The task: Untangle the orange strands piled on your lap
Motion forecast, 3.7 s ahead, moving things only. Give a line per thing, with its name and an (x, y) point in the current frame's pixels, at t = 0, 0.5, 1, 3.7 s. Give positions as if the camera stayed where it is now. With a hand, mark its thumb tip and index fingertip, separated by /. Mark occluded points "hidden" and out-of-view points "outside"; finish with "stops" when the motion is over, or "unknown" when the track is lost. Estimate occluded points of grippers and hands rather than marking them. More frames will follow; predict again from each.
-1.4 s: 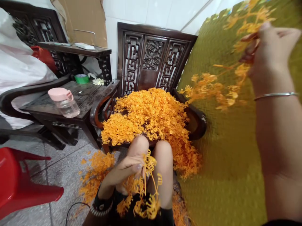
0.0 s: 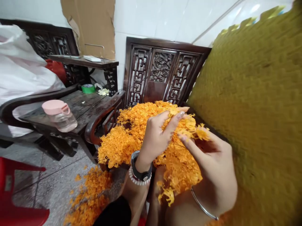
orange plastic flower sprig: (189, 132) (170, 116) (169, 129) (189, 136)
left hand: (185, 115)/(191, 107) (175, 108)/(187, 103) (170, 109)/(182, 110) (144, 106)/(146, 111)
right hand: (179, 136)/(182, 132) (168, 119)/(163, 118) (172, 120)/(170, 126) (190, 123)/(181, 129)

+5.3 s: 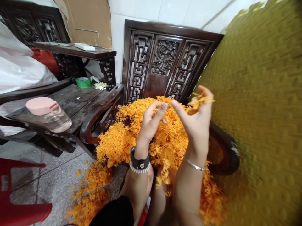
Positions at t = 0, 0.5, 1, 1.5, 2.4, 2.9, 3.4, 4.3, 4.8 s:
orange plastic flower sprig: (198, 104) (168, 119) (167, 125) (162, 130) (168, 126) (163, 123) (170, 124) (177, 117) (170, 122)
left hand: (167, 104)/(170, 107) (168, 108)/(168, 116) (169, 108)/(162, 118) (155, 103)/(154, 117) (172, 113)/(166, 121) (161, 105)/(156, 118) (159, 103)/(168, 112) (166, 109)/(169, 119) (171, 112)/(165, 126)
right hand: (170, 106)/(193, 88) (163, 120)/(165, 105) (166, 114)/(167, 115) (163, 111)/(165, 121) (176, 110)/(173, 110) (167, 113)/(170, 124) (178, 114)/(178, 129) (183, 109)/(172, 108) (172, 115)/(170, 129)

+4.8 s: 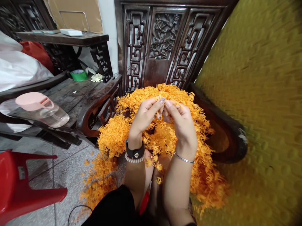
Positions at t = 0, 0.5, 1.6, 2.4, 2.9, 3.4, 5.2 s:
orange plastic flower sprig: (166, 110) (179, 111) (192, 117) (183, 114) (185, 119) (198, 113) (190, 108)
left hand: (167, 98)/(161, 115) (175, 93)/(170, 110) (178, 106)/(172, 119) (187, 106)/(177, 115) (181, 99)/(177, 114) (161, 93)/(165, 108) (171, 93)/(178, 98)
right hand: (168, 101)/(167, 117) (187, 98)/(178, 117) (222, 100)/(188, 91) (184, 99)/(184, 115) (188, 106)/(192, 126) (217, 94)/(197, 113) (193, 99)/(185, 122)

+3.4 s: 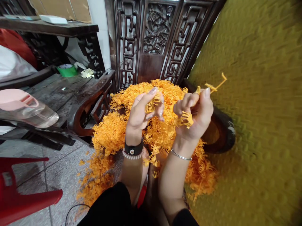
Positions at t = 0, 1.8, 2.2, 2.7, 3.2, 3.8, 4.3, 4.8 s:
orange plastic flower sprig: (193, 107) (185, 103) (190, 105) (193, 101) (187, 101) (178, 103) (191, 97) (187, 98)
left hand: (156, 87)/(160, 102) (166, 88)/(173, 92) (127, 84)/(135, 97) (171, 98)/(165, 111) (180, 99)/(180, 97) (161, 87)/(162, 107) (159, 83)/(171, 82) (186, 99)/(173, 108)
right hand: (211, 87)/(192, 107) (189, 93)/(181, 116) (205, 86)/(187, 110) (216, 89)/(176, 86) (186, 89)/(178, 97) (191, 95)/(185, 117) (203, 88)/(187, 107) (194, 90)/(183, 111)

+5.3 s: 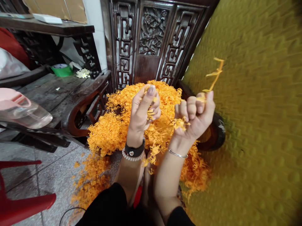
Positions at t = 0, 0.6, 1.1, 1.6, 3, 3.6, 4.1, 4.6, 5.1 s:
orange plastic flower sprig: (196, 104) (184, 104) (187, 99) (197, 99) (214, 118) (204, 117) hidden hidden hidden
orange plastic flower sprig: hidden hidden hidden hidden hidden hidden (164, 119) (159, 121) (177, 119)
left hand: (157, 87)/(156, 102) (156, 87)/(162, 108) (178, 106)/(173, 119) (189, 124)/(179, 117) (182, 124)/(166, 127) (172, 100)/(162, 110) (168, 99)/(156, 110) (165, 98)/(156, 110) (140, 85)/(147, 94)
right hand: (212, 88)/(197, 113) (201, 90)/(186, 114) (199, 88)/(187, 107) (208, 91)/(194, 102) (260, 108)/(221, 116) (287, 134)/outside (167, 108)/(166, 118) (161, 108)/(167, 122) (193, 93)/(191, 111)

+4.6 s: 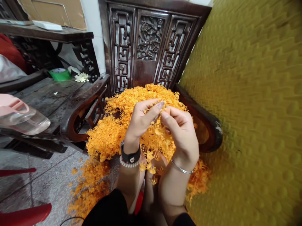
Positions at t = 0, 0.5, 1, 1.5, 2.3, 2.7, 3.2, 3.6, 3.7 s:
orange plastic flower sprig: (159, 124) (177, 123) (174, 124) (168, 119) (174, 135) (181, 128) (181, 124) (194, 116) (198, 118)
left hand: (165, 102)/(156, 114) (141, 91)/(147, 98) (155, 98)/(155, 114) (173, 105)/(166, 117) (162, 102)/(158, 124) (169, 95)/(169, 110) (148, 90)/(148, 110) (185, 109)/(190, 115) (185, 110)/(192, 115)
right hand: (161, 112)/(168, 125) (191, 97)/(190, 114) (181, 103)/(184, 107) (169, 107)/(168, 118) (177, 116)/(179, 129) (185, 105)/(187, 120) (188, 98)/(189, 113) (214, 100)/(201, 111) (217, 101)/(204, 112)

